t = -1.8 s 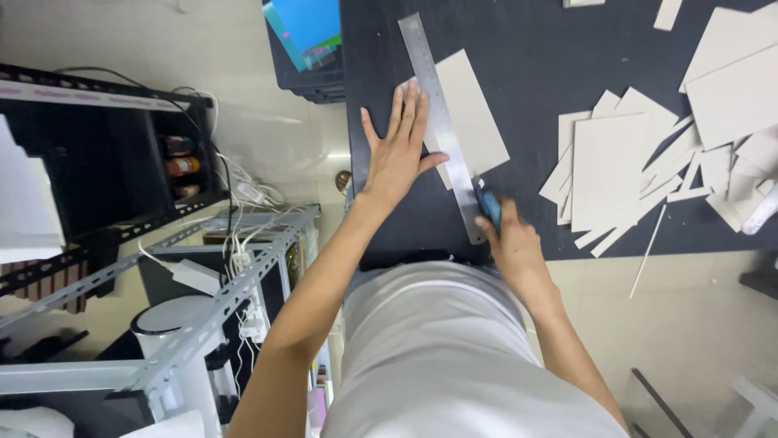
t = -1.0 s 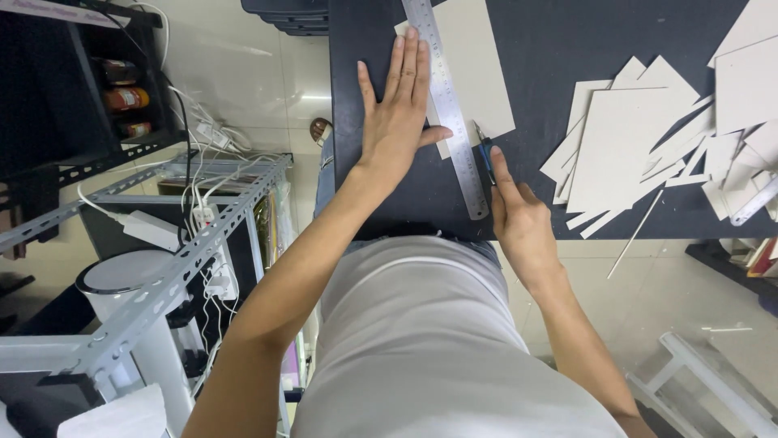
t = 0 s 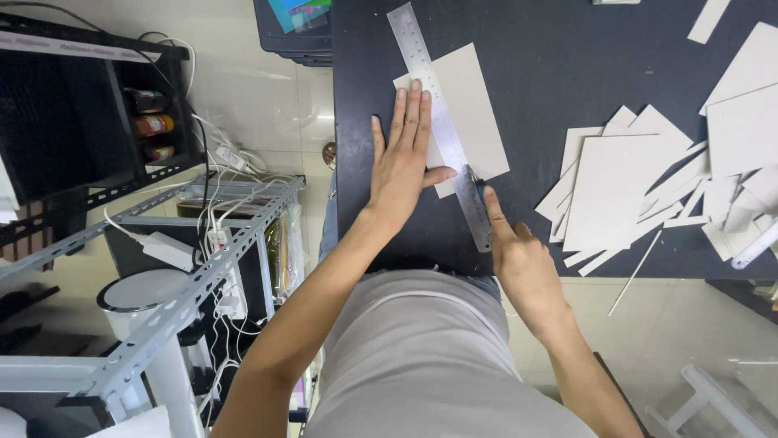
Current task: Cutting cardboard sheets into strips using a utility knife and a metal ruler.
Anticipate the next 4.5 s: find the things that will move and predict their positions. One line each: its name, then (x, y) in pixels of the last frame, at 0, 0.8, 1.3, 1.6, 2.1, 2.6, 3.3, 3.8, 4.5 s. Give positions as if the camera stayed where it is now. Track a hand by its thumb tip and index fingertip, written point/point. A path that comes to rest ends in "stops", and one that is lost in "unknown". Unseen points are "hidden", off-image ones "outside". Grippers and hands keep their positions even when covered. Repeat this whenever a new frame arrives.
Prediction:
steel ruler: (442, 128) (442, 125) (444, 128) (444, 129) (447, 132) (446, 133) (446, 133) (447, 142) (452, 142)
blue and black utility knife: (481, 195) (491, 193) (441, 92) (487, 221) (438, 102) (457, 92) (472, 200) (597, 185) hidden
grey cardboard piece: (456, 119) (456, 119) (456, 119) (456, 119) (456, 119) (456, 119) (456, 119) (435, 168) (404, 178)
grey cardboard strip: hidden hidden hidden hidden hidden hidden hidden (488, 127) (560, 134)
left hand: (455, 175)/(426, 95) (451, 170)/(424, 91) (447, 169)/(426, 92) (450, 171)/(426, 92) (446, 169)/(426, 93) (448, 169)/(426, 92) (451, 170)/(428, 94) (442, 172)/(425, 96) (408, 132)/(386, 80)
right hand: (502, 237)/(489, 193) (504, 225)/(501, 170) (471, 144)/(448, 90) (511, 257)/(493, 212) (466, 146)/(443, 94) (474, 133)/(466, 76) (487, 231)/(471, 181) (588, 218)/(611, 185) (562, 170)/(583, 148)

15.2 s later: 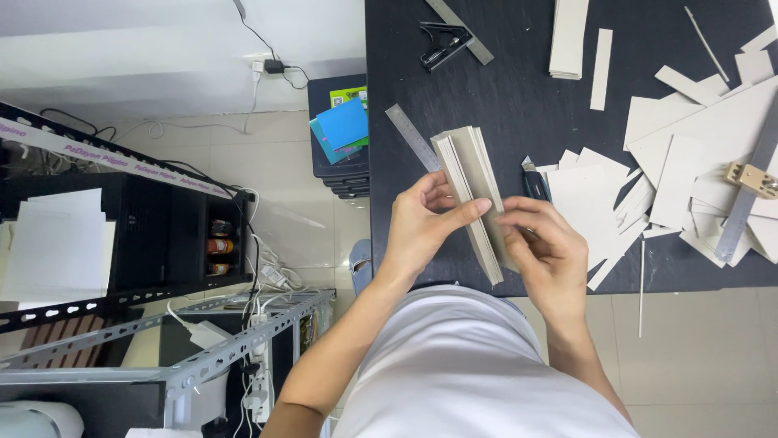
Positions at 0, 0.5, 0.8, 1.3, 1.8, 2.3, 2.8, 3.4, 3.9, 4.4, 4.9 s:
steel ruler: (421, 146) (421, 146) (421, 146) (421, 146) (421, 146) (421, 146) (421, 146) (421, 146) (446, 178) (446, 175) (368, 197)
stack of cardboard strips: (474, 202) (472, 201) (470, 202) (467, 202) (466, 202) (460, 190) (519, 41) (527, 43) stops
grey cardboard strip: hidden hidden hidden hidden hidden hidden (423, 172) (449, 159) (477, 108) stops
grey cardboard sheet: (583, 206) (583, 206) (583, 206) (583, 206) (583, 206) (583, 206) (583, 206) (583, 206) (588, 201) (603, 149) (477, 158)
left hand: (492, 206)/(463, 174) (489, 206)/(462, 174) (491, 205)/(462, 174) (487, 205)/(460, 174) (481, 203)/(455, 174) (461, 199)/(442, 187) (422, 158)/(418, 155) (458, 144)/(443, 144) (470, 135)/(454, 108) (470, 179)/(436, 140) (386, 194)/(360, 169)
right hand: (502, 230)/(499, 219) (489, 234)/(492, 221) (489, 233)/(491, 218) (484, 232)/(485, 220) (475, 233)/(479, 217) (482, 205)/(480, 176) (532, 54)/(539, 33) (533, 127)/(546, 106) (577, 220)/(625, 212) (619, 184)/(629, 173) (504, 184)/(505, 162)

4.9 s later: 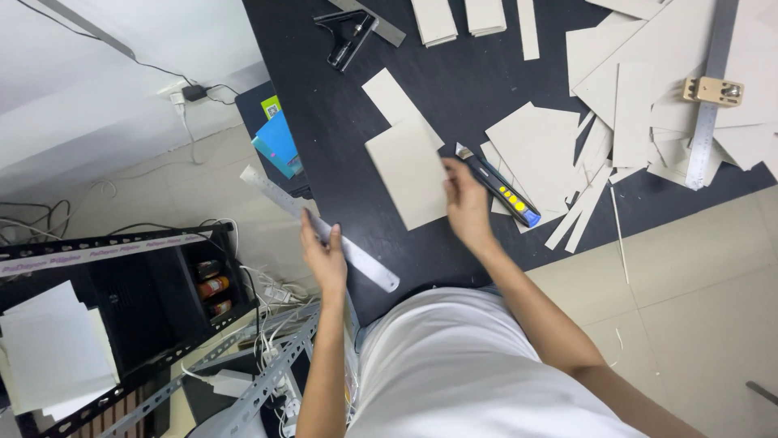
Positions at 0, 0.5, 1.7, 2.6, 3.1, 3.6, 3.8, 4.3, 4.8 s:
steel ruler: (321, 229) (378, 195) (336, 221) stops
stack of cardboard strips: (485, 16) outside (410, 232) (410, 237) (401, 240) stops
grey cardboard sheet: (410, 172) (371, 170) stops
left hand: (336, 224)/(301, 207) (384, 218)/(360, 191) (420, 246)/(394, 186) (416, 259)/(388, 198) (415, 257)/(381, 198) stops
right hand: (449, 182)/(443, 159) (481, 17)/(510, 7) (447, 263)/(449, 251) (458, 262)/(455, 245) (438, 277)/(438, 260) (447, 268)/(440, 262) (434, 279)/(432, 266) stops

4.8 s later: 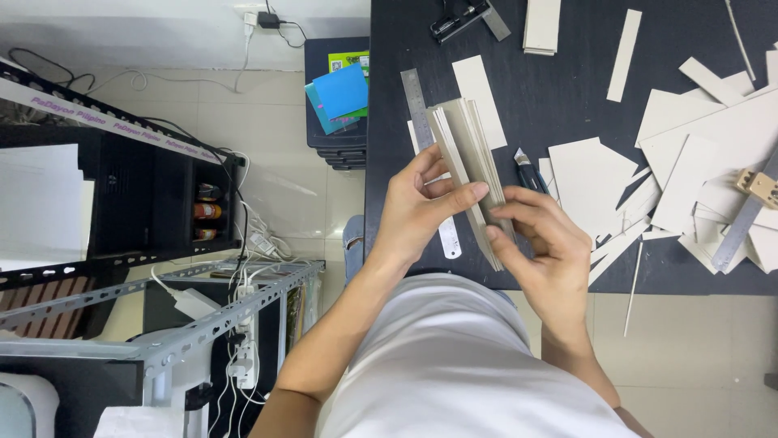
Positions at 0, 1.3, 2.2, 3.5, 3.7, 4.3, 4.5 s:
blue and black utility knife: (530, 175) (530, 175) (533, 177) (463, 187) (463, 184) (464, 127) (440, 95)
stack of cardboard strips: (470, 183) (464, 159) (588, 39) hidden hidden hidden hidden
left hand: (490, 192)/(461, 141) (484, 172)/(452, 139) (441, 184)/(432, 128) (448, 196)/(432, 127) stops
right hand: (493, 228)/(496, 213) (484, 192)/(487, 159) (527, 213)/(551, 187) (474, 236)/(467, 204) (474, 236)/(467, 203) (476, 176)/(466, 150) (453, 144)/(445, 113)

